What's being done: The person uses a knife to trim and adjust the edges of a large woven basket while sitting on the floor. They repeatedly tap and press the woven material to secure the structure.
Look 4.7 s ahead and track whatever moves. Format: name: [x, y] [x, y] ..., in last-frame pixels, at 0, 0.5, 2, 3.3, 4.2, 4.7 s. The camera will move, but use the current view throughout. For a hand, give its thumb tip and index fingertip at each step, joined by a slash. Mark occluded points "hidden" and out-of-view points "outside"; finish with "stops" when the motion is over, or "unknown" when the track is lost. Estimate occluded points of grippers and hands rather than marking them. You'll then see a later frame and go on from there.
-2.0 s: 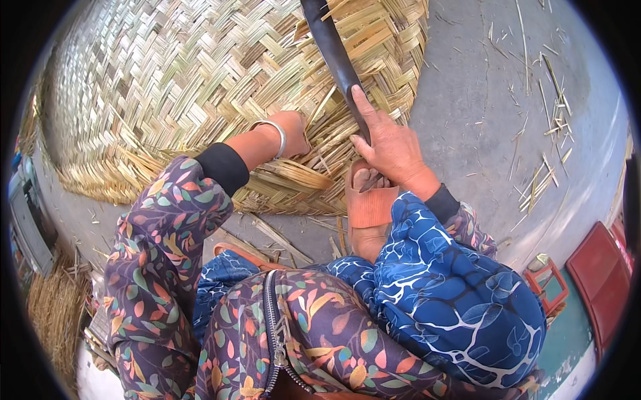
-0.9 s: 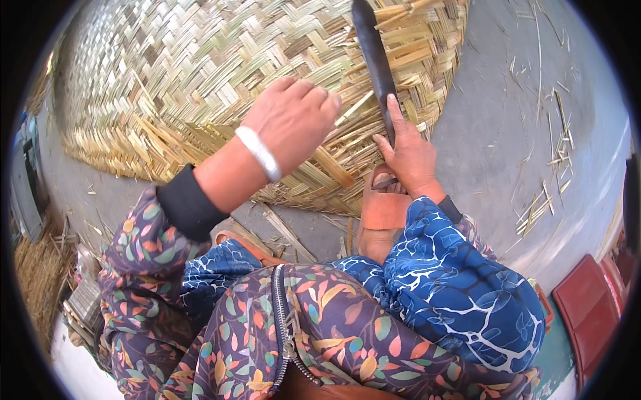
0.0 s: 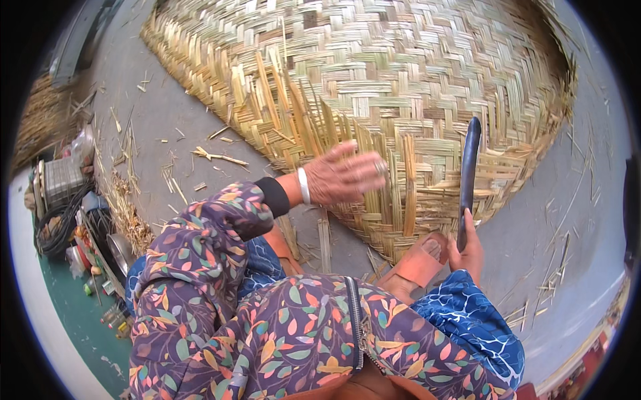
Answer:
long steel knife: [468, 183] [440, 159] [322, 120] [332, 99] [355, 109] [349, 117]
left hand: [358, 199]/[383, 180] [280, 91]/[270, 82] [296, 61]/[276, 60] [308, 188]/[320, 176] [319, 95]/[321, 94] [310, 73]/[304, 73]
right hand: [450, 238]/[468, 210] [470, 232]/[466, 186] [368, 140]/[351, 118] [354, 119]/[353, 98] [387, 154]/[385, 117] [383, 144]/[376, 118]

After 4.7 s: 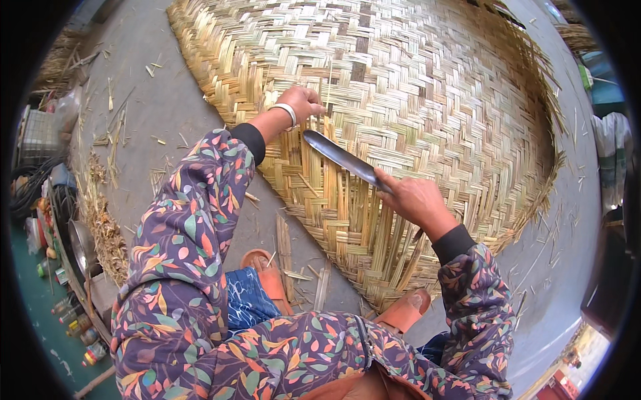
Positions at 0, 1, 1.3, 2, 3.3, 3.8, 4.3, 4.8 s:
long steel knife: [355, 165] [362, 151] [336, 174] [324, 165] [330, 185] [356, 186] [331, 183] [332, 181]
left hand: [323, 111]/[315, 109] [291, 142]/[292, 138] [311, 136]/[306, 130] [309, 139]/[300, 148] [309, 144]/[296, 142] [314, 139]/[309, 134] [316, 147]/[311, 153] [314, 144]/[311, 150]
right hand: [382, 197]/[380, 171] [384, 201]/[382, 167] [358, 230]/[353, 196] [340, 199]/[335, 182] [343, 229]/[341, 201] [377, 239]/[369, 203] [350, 226]/[344, 199] [349, 217]/[345, 192]

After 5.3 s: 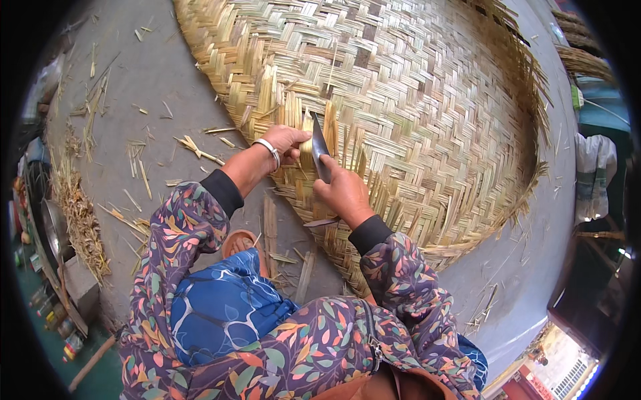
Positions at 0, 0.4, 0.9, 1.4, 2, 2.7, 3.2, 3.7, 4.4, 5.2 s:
long steel knife: [322, 155] [321, 155] [335, 182] [317, 228] [338, 179] [331, 167] [329, 166] [332, 168] [389, 208] [348, 198]
left hand: [310, 131]/[303, 137] [312, 128]/[302, 135] [311, 140]/[291, 137] [327, 141]/[326, 142] [316, 147]/[311, 152] [319, 138]/[312, 148] [320, 147]/[311, 154] [323, 156]/[301, 155] [335, 150]/[332, 143] [331, 174]/[324, 173]
right hand: [320, 184]/[326, 160] [317, 185]/[322, 157] [354, 237]/[351, 205] [365, 287]/[344, 249] [356, 217]/[347, 192] [330, 196]/[337, 172] [328, 199]/[335, 170] [331, 207]/[337, 178] [409, 265]/[400, 228] [367, 241]/[358, 215]

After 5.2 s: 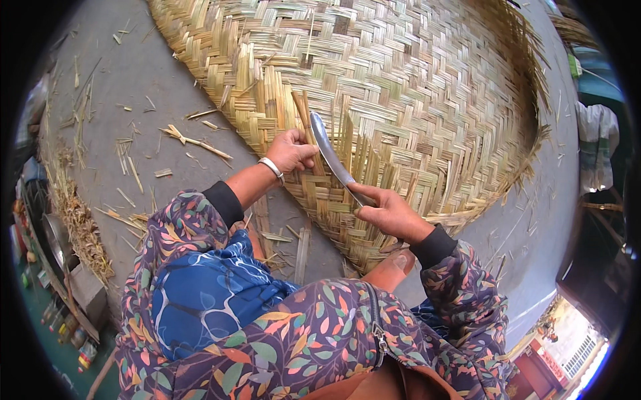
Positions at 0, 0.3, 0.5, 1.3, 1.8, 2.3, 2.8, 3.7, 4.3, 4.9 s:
long steel knife: [338, 168] [336, 164] [333, 161] [331, 156] [350, 181] [359, 174] [374, 188] [360, 186] [357, 169] [361, 156]
left hand: [318, 145]/[312, 145] [320, 136]/[314, 145] [317, 132]/[312, 145] [324, 145]/[305, 152] [324, 151]/[303, 149] [321, 144]/[319, 131] [320, 159]/[325, 137] [325, 100]/[317, 95] [310, 104]/[301, 100] [312, 105]/[307, 104]
right hand: [361, 212]/[350, 186] [347, 207]/[347, 179] [339, 202]/[342, 174] [332, 193]/[336, 163] [371, 237]/[368, 205] [387, 224]/[380, 193] [410, 235]/[398, 201] [413, 204]/[392, 191] [389, 196]/[377, 176] [379, 184]/[376, 162]

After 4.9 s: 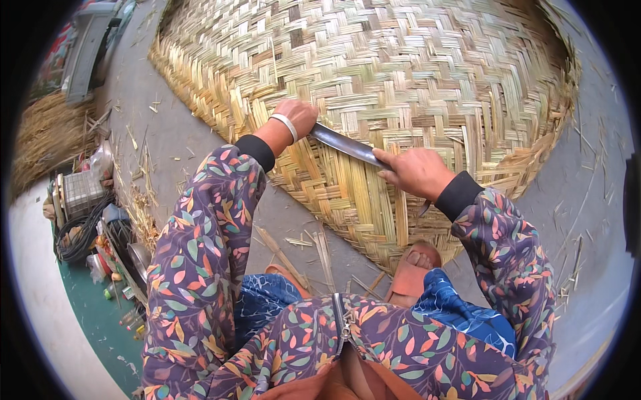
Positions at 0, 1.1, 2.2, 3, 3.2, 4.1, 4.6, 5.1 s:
long steel knife: [359, 151] [325, 224] [355, 182] [349, 179] [347, 173] stops
left hand: [307, 117]/[305, 118] [333, 146]/[331, 144] [317, 142]/[316, 151] [322, 136]/[318, 147] [321, 139]/[317, 148] [331, 138]/[327, 147] [331, 137]/[328, 144] [330, 155]/[332, 160]
right hand: [384, 176]/[379, 153] [373, 270]/[356, 234] [375, 209]/[373, 186] [367, 213]/[366, 192] [362, 203]/[361, 186] [362, 201]/[356, 176] stops

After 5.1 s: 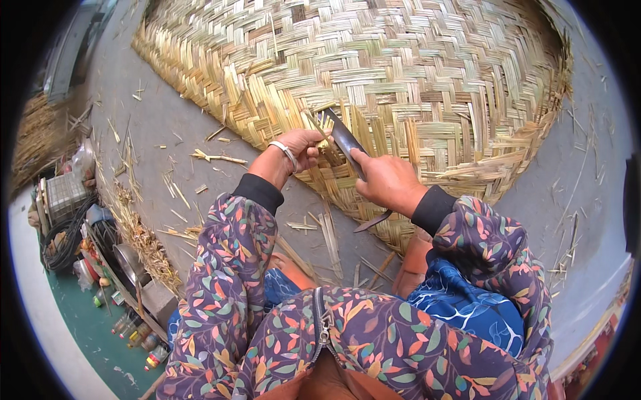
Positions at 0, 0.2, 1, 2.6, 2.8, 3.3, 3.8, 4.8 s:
long steel knife: [349, 145] [348, 146] [350, 144] [385, 193] [394, 183] [379, 176] [361, 193] [367, 159]
left hand: [328, 131]/[330, 138] [326, 127]/[325, 132] [325, 127]/[312, 129] [341, 131]/[324, 134] [337, 127]/[324, 134] [346, 134]/[343, 126] [359, 143]/[347, 147] [337, 128]/[340, 135]
right hand: [366, 181]/[358, 155] [366, 182]/[360, 158] [366, 181]/[357, 152] [424, 245]/[413, 205] [435, 243]/[428, 194] [420, 239]/[406, 201] [412, 254]/[394, 221] [385, 196]/[383, 177]

